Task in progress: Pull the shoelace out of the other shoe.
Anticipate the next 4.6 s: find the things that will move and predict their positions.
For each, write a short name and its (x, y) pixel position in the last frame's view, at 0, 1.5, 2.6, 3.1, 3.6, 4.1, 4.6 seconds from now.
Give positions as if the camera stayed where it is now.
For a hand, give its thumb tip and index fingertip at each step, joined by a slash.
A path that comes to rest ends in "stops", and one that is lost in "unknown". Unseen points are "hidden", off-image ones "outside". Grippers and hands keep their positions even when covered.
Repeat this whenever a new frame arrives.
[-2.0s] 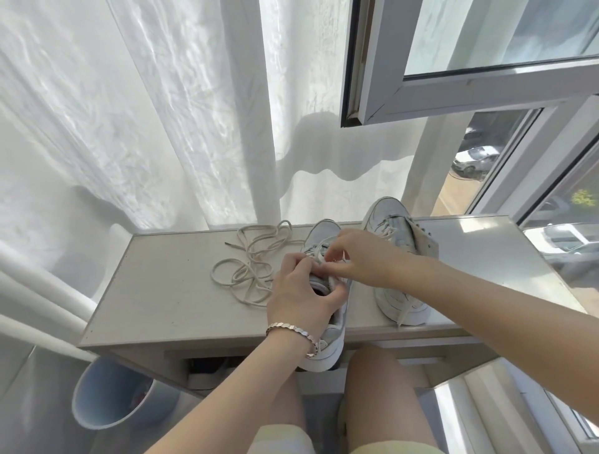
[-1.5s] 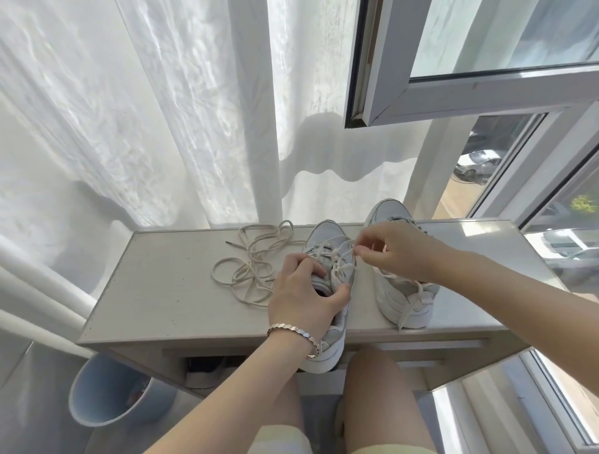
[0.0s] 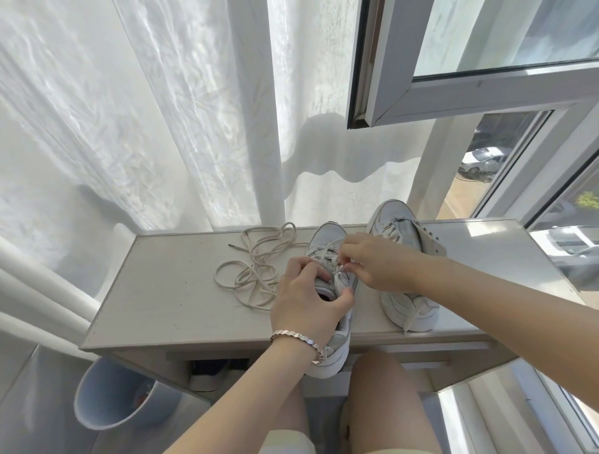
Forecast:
white sneaker: (330, 297) (334, 297) (328, 297) (324, 300) (324, 296) (317, 301) (317, 301)
white shoelace: (331, 257) (331, 261) (343, 259) (331, 261) (323, 255) (308, 263) (318, 261)
left hand: (351, 284)/(334, 282) (331, 269)/(316, 249) (324, 243)/(323, 243) (322, 248)/(315, 251) (302, 243)/(278, 248) (273, 262)/(230, 273) (307, 252)/(302, 249)
right hand: (340, 263)/(342, 265) (322, 251)/(332, 260) (335, 275)/(351, 274) (334, 275)/(344, 269) (348, 273)/(355, 270) (336, 273)/(344, 268) (334, 274)/(342, 268)

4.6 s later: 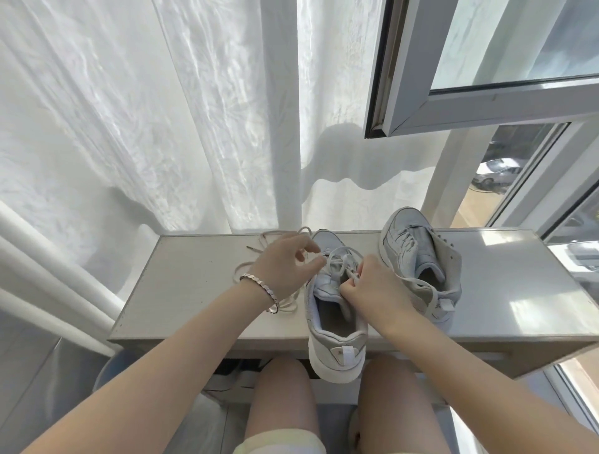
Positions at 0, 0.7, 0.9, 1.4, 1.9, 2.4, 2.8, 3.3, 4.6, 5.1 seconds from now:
white shoelace: (335, 263) (337, 265) (329, 263) (331, 264) (329, 264) (350, 260) (367, 264) (379, 263) (338, 258) (333, 263)
left hand: (325, 255)/(320, 251) (325, 261)/(316, 261) (300, 242)/(296, 249) (296, 264)/(287, 242) (349, 280)/(324, 260) (345, 279)/(322, 263) (341, 280)/(326, 258) (344, 278)/(323, 260) (325, 270)/(326, 267) (326, 271)/(326, 270)
right hand: (350, 277)/(358, 272) (349, 279)/(357, 274) (352, 278)/(359, 274) (342, 281)/(344, 265) (347, 271)/(343, 276) (381, 225)/(372, 236) (386, 231)/(416, 246) (463, 247)/(478, 243) (355, 243)/(354, 245) (336, 244)/(334, 247)

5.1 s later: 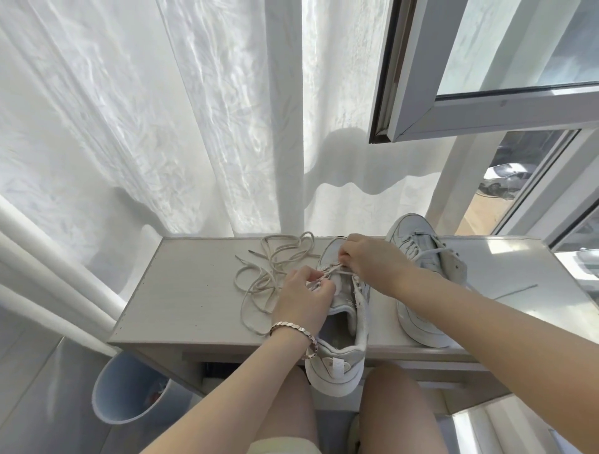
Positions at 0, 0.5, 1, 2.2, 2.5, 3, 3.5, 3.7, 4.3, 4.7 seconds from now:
white shoelace: (335, 269) (329, 271) (339, 266) (354, 259) (344, 268) (336, 265) (357, 269) (336, 271) (341, 261) (351, 256)
right hand: (338, 250)/(336, 253) (327, 259)/(327, 257) (347, 247)/(336, 232) (370, 220)/(370, 223) (344, 247)/(340, 237) (335, 248)/(334, 257) (352, 251)/(363, 257) (334, 276)/(349, 275) (331, 246)/(338, 257) (333, 239)/(348, 236)

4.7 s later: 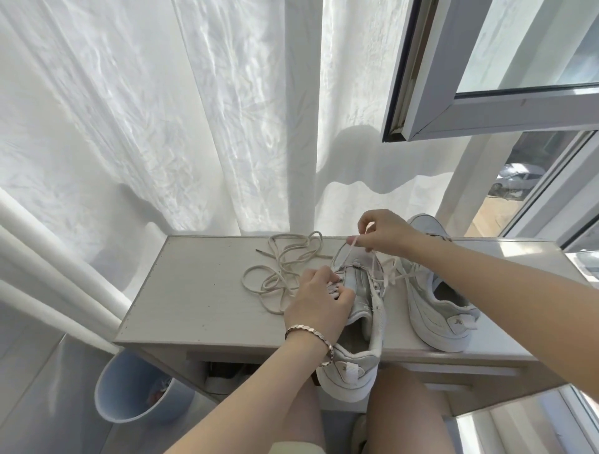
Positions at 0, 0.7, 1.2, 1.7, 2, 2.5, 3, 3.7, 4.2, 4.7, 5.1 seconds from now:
white shoelace: (363, 257) (377, 257) (381, 253) (377, 270) (368, 269) (381, 254) (364, 269) (369, 258) (370, 265) (356, 274) (357, 274)
left hand: (342, 284)/(340, 279) (345, 286)/(342, 280) (343, 284)/(340, 279) (344, 276)/(346, 269) (389, 294)/(367, 296) (381, 294)/(365, 307) (384, 299)/(366, 309) (382, 293)/(365, 305) (339, 270)/(344, 279) (335, 272)/(337, 275) (336, 275)/(337, 275)
right hand: (345, 240)/(360, 237) (382, 220)/(405, 223) (404, 225)/(403, 219) (375, 263)/(365, 261) (364, 265)/(366, 264) (393, 232)/(384, 224) (363, 270)/(368, 269) (375, 243)/(375, 252) (353, 239)/(345, 241) (344, 264)/(343, 259) (358, 256)/(359, 257)

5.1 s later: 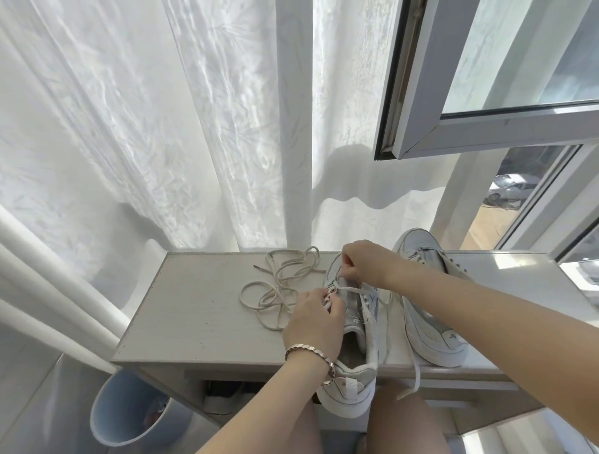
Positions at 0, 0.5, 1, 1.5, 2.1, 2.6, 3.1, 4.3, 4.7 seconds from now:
white shoelace: (353, 288) (346, 286) (351, 284) (348, 289) (351, 287) (362, 290) (356, 275) (375, 265) (368, 280)
right hand: (353, 270)/(354, 271) (332, 269)/(317, 266) (347, 267)/(348, 268) (339, 276)/(329, 282) (344, 267)/(344, 271) (351, 247)/(339, 241) (360, 234)/(366, 238) (369, 228)/(371, 228) (356, 285)/(377, 290)

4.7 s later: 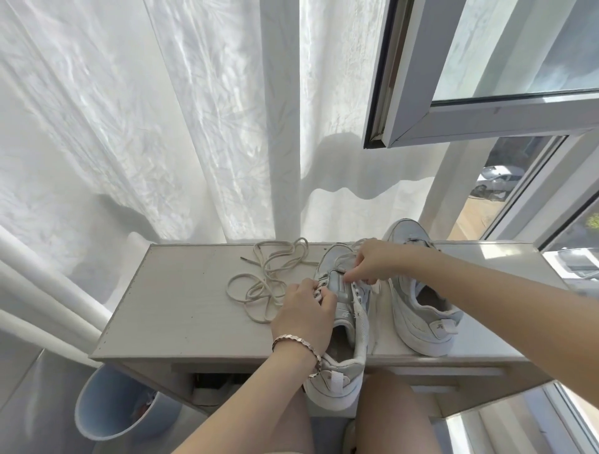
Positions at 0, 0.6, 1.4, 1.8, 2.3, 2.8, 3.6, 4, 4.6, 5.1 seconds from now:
white shoelace: (357, 271) (360, 253) (358, 269) (358, 255) (373, 260) (357, 268) (386, 260) (366, 269) (385, 233) (368, 271)
right hand: (344, 277)/(365, 282) (381, 234)/(388, 242) (343, 266)/(352, 265) (365, 229)/(376, 238) (362, 210)/(365, 222) (342, 265)/(360, 271) (422, 209)/(419, 223) (354, 270)/(361, 268) (387, 201)/(397, 211) (355, 273)/(370, 275)

